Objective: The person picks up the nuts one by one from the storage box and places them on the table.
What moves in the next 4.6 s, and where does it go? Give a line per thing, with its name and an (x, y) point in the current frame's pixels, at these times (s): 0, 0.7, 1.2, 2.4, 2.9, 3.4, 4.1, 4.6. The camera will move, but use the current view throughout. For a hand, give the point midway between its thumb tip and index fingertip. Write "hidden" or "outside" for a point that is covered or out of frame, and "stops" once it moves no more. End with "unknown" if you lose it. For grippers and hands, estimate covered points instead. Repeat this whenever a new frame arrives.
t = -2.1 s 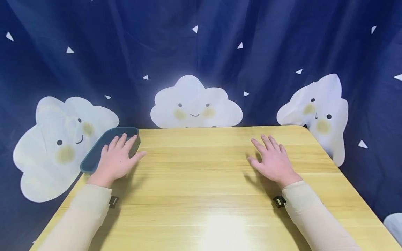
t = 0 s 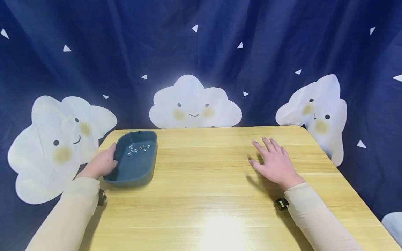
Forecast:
dark teal storage box: (132, 158) (160, 162) (183, 171) (204, 174) (214, 179) stops
left hand: (112, 152) (142, 154) (166, 162) (184, 203) (193, 208) stops
right hand: (252, 151) (252, 150) (249, 150) (249, 153) (242, 153) (227, 152) (199, 157) (199, 169)

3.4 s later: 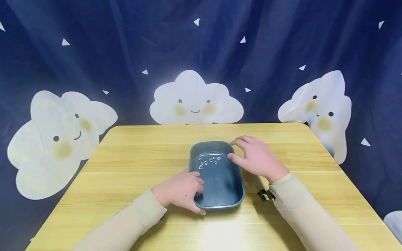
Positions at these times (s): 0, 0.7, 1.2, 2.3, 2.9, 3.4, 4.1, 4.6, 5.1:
silver metal nut: (201, 167) (201, 167) (201, 167) hidden hidden hidden hidden (246, 166) (247, 166)
right hand: (229, 150) (200, 154) (200, 167) (204, 173) (207, 161) (226, 152) (243, 162) (248, 167) (249, 168)

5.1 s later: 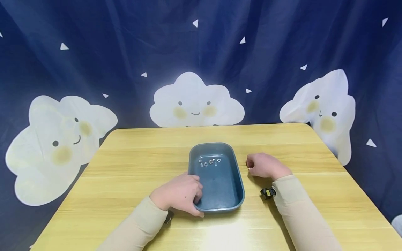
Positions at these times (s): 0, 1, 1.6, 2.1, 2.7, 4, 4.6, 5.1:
right hand: (251, 170) (241, 156) (223, 156) (211, 157) (210, 162) (212, 166) (213, 170) (212, 166)

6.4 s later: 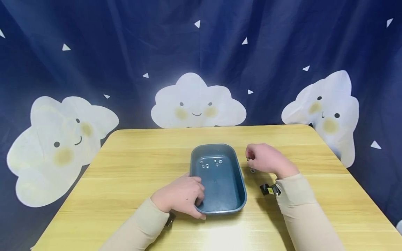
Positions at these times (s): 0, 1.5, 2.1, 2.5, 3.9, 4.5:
brassy metal nut: (248, 160) (255, 169) stops
right hand: (250, 161) (258, 171) (253, 163) (241, 158) (206, 166) (207, 169)

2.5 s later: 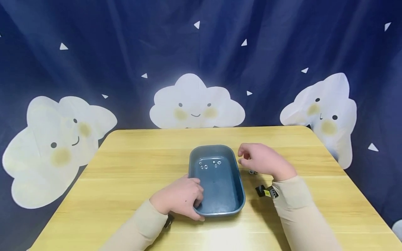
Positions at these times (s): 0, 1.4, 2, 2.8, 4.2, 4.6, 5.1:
right hand: (240, 159) (205, 167) (206, 170) (209, 172) (218, 164) (226, 163) (238, 161)

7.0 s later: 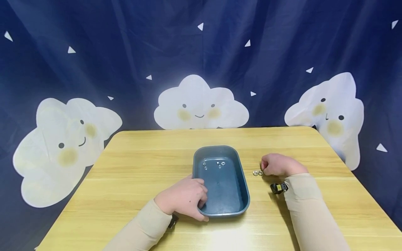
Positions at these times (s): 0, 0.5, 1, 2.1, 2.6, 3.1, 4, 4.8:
right hand: (267, 172) (265, 173) (260, 166) (231, 158) (220, 160) (219, 166) (221, 168) (221, 170)

